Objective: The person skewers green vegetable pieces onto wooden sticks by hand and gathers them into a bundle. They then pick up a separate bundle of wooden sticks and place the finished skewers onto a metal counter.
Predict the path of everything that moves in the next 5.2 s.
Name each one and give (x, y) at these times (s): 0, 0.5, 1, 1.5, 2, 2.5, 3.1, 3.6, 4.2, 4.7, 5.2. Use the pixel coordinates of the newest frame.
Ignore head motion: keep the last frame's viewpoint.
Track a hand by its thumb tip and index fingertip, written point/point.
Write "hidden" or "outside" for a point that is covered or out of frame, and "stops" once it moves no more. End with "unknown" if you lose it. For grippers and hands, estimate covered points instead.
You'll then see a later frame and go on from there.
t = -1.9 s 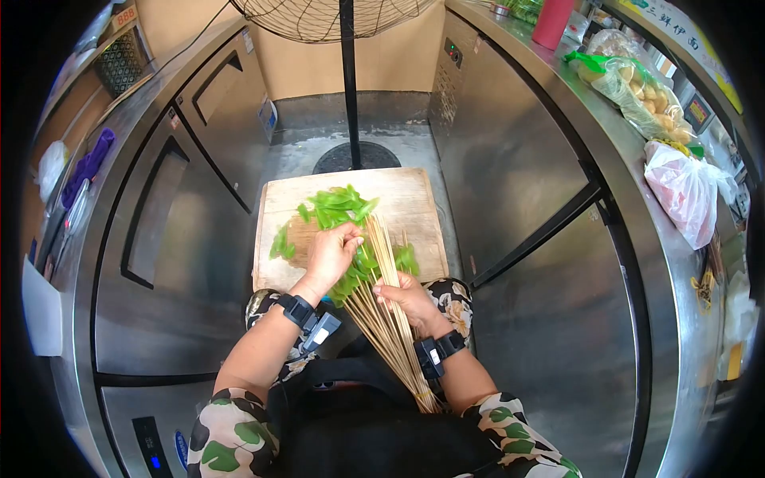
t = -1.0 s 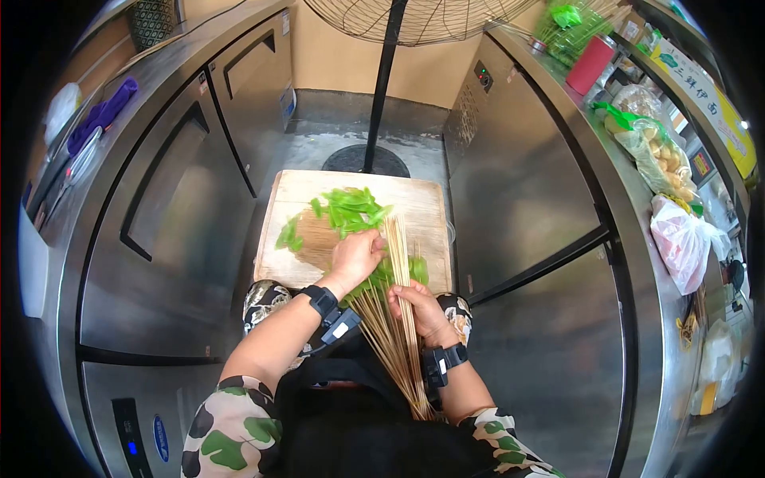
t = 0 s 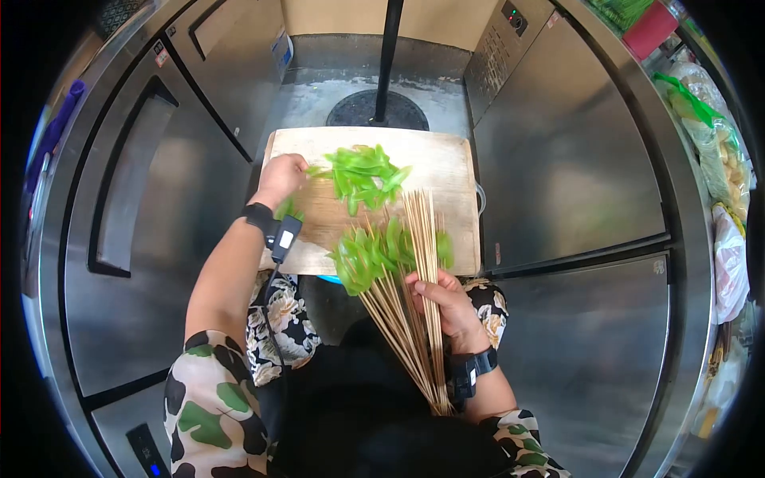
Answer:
bundle of wooden skewers: (410, 305) (413, 319) (422, 322) (421, 322) (422, 322) (423, 322) (422, 322) (420, 323) (413, 320) (410, 308) (409, 309)
green vegetable slice: (314, 172) (320, 189) (387, 201) (379, 194) (399, 208) (393, 212) (391, 216) (397, 227) hidden hidden hidden
left hand: (302, 177)/(302, 174) (317, 193)/(317, 187) (384, 201)/(382, 199) (384, 197)/(383, 188) (389, 206)/(393, 206) (386, 201)/(387, 195) (383, 202)/(382, 197) (392, 214)/(389, 211) (374, 227)/(369, 224) (296, 215)/(282, 209) (284, 208)/(283, 208)
right hand: (417, 285)/(410, 279) (413, 292)/(413, 288) (415, 297)/(414, 291) (412, 299)/(411, 292) (411, 300)/(412, 293) (413, 297)/(413, 292) (412, 298)/(413, 292) (412, 300)/(413, 294) (412, 294)/(414, 289) stops

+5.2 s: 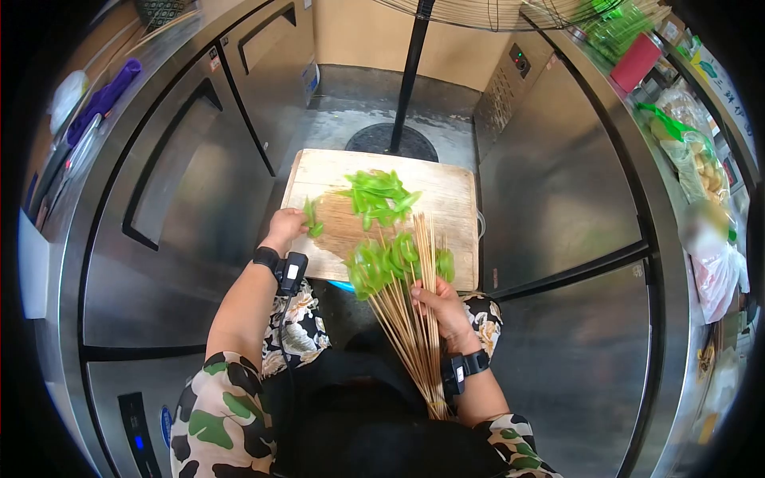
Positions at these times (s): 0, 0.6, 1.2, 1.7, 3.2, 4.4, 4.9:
bundle of wooden skewers: (412, 307) (414, 306) (416, 304) (420, 310) (436, 316) (423, 315) (423, 315)
green vegetable slice: (308, 213) (316, 211) (317, 205) (317, 199) hidden (403, 211) (407, 235)
left hand: (306, 217)/(305, 217) (315, 217)/(309, 209) (322, 223)/(317, 214) (325, 212)/(327, 203) (426, 244)/(434, 242) (402, 217)/(404, 209) (413, 235)/(410, 228)
right hand: (415, 290)/(416, 286) (416, 290)/(418, 286) (424, 285)/(423, 279) (433, 288)/(427, 285) (433, 296)/(432, 291) (420, 293)/(419, 292) (419, 293)/(419, 292)

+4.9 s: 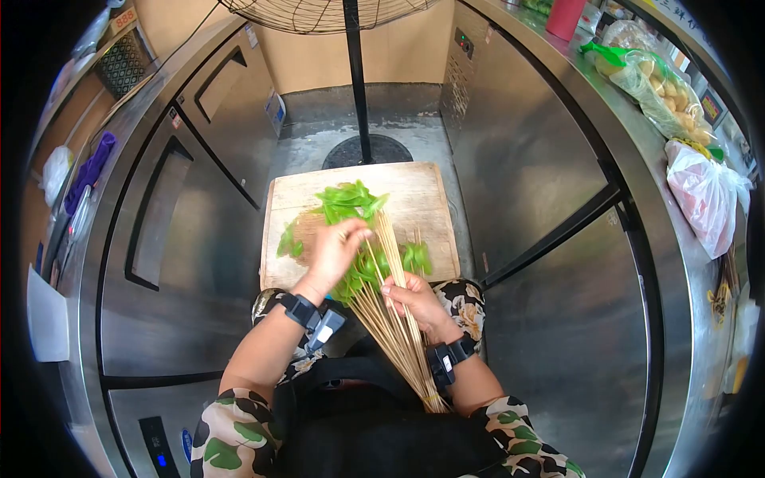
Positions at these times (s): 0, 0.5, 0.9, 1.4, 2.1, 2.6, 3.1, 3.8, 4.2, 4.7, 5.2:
bundle of wooden skewers: (393, 308) (397, 309) (391, 313) (385, 304) (384, 290) (387, 305) (394, 312) (397, 319) (398, 322) (391, 319) (386, 320)
green vegetable slice: hidden hidden hidden hidden (324, 205) (328, 218) (337, 220) (356, 228) (362, 227) (362, 240) (362, 249)
left hand: (367, 235)/(364, 229) (369, 247)/(368, 239) (374, 251)/(371, 244) (295, 229)/(293, 229) (327, 215)/(318, 209) (324, 223)/(323, 219) (334, 223)/(333, 221) (353, 230)/(350, 225) (356, 230)/(356, 221) (357, 234)/(362, 233) (358, 238)/(362, 233)

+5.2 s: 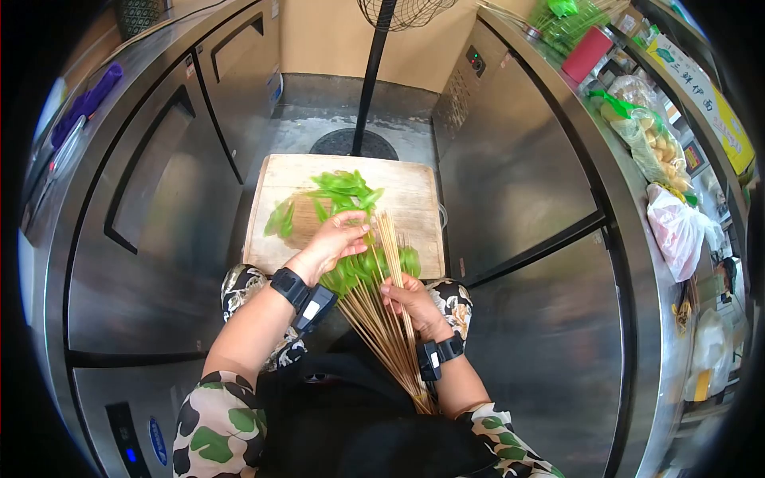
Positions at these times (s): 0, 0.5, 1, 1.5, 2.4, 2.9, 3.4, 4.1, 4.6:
bundle of wooden skewers: (386, 310) (387, 309) (387, 309) (387, 309) (385, 306) (384, 289) (386, 291) (397, 298) (389, 301)
green vegetable slice: hidden hidden hidden hidden (316, 204) (330, 207) (324, 208) (346, 205) (364, 203)
left hand: (367, 226)/(369, 222) (359, 216)/(362, 214) (361, 219)/(363, 213) (368, 239)/(366, 236) (352, 229)/(353, 230) (328, 216)/(324, 211) (316, 210)/(316, 203) (335, 209)/(333, 199) (362, 208)/(358, 203)
right hand: (385, 287)/(385, 287) (384, 286)/(384, 286) (382, 285)/(383, 285) (382, 286)/(384, 285) (391, 280)/(387, 282) (393, 274)/(388, 276) (392, 277)/(385, 275) (391, 275)/(387, 273) (391, 274)/(384, 268)

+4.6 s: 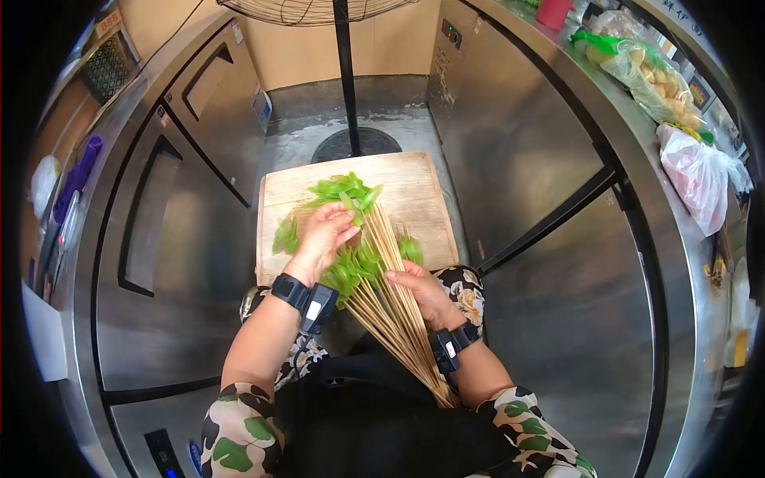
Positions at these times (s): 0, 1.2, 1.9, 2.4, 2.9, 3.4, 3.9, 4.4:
bundle of wooden skewers: (393, 301) (395, 300) (395, 300) (394, 304) (391, 302) (386, 297) (381, 290) (383, 296)
green vegetable slice: (350, 207) (354, 204) (354, 219) (360, 239) hidden hidden hidden hidden
left hand: (351, 212)/(347, 207) (351, 205)/(351, 200) (352, 218)/(350, 213) (362, 236)/(360, 231) (366, 247)/(359, 245) (317, 226)/(317, 217) (321, 224)/(316, 217) (322, 233)/(309, 225)

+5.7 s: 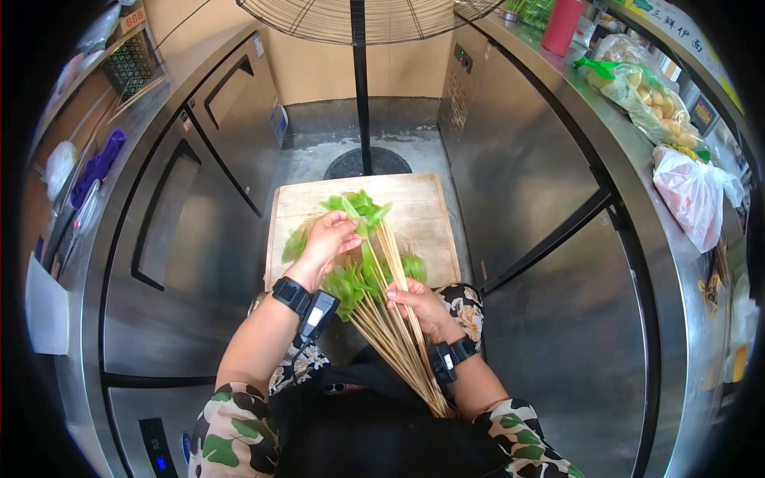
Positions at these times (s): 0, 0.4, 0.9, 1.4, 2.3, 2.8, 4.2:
green vegetable slice: (354, 216) (357, 216) (357, 220) (369, 233) (371, 230) (377, 230) hidden
left hand: (356, 222)/(355, 221) (357, 222)/(357, 221) (359, 225)/(353, 208) (364, 231)/(367, 231) (363, 218)/(367, 216) (367, 222)/(364, 218) (378, 253)/(370, 250)

